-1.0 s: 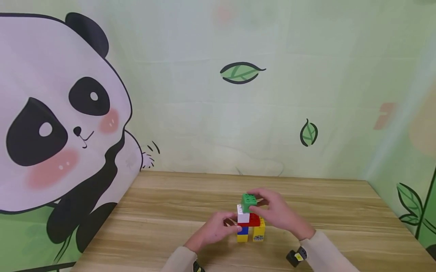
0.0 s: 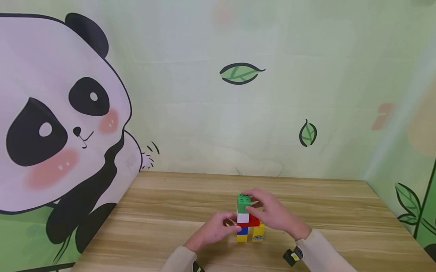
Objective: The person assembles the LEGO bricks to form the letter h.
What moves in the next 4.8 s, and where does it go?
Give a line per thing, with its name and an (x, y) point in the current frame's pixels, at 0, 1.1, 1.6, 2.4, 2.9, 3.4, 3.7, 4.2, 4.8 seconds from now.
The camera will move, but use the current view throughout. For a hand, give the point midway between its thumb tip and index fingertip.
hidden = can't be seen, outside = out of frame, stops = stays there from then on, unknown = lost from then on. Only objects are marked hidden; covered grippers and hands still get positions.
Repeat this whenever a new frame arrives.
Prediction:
green LEGO brick: (244, 204) (243, 205) (244, 205) (243, 205) (243, 205) (244, 204) (244, 204) (244, 206) (243, 195)
right hand: (238, 196) (237, 199) (237, 199) (237, 200) (237, 199) (240, 197) (246, 207) (250, 217) (250, 214)

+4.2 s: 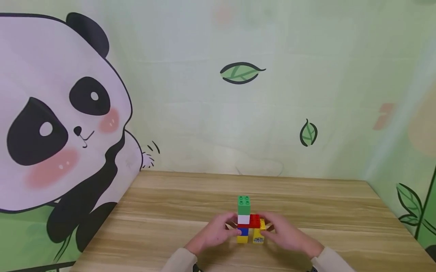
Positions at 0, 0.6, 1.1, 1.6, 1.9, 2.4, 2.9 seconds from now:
green LEGO brick: (244, 206) (243, 195) (241, 189) (241, 189) (242, 191) (241, 195) (241, 197)
multicolored LEGO brick assembly: (248, 226) (248, 222) (247, 217) (247, 216) (248, 218) stops

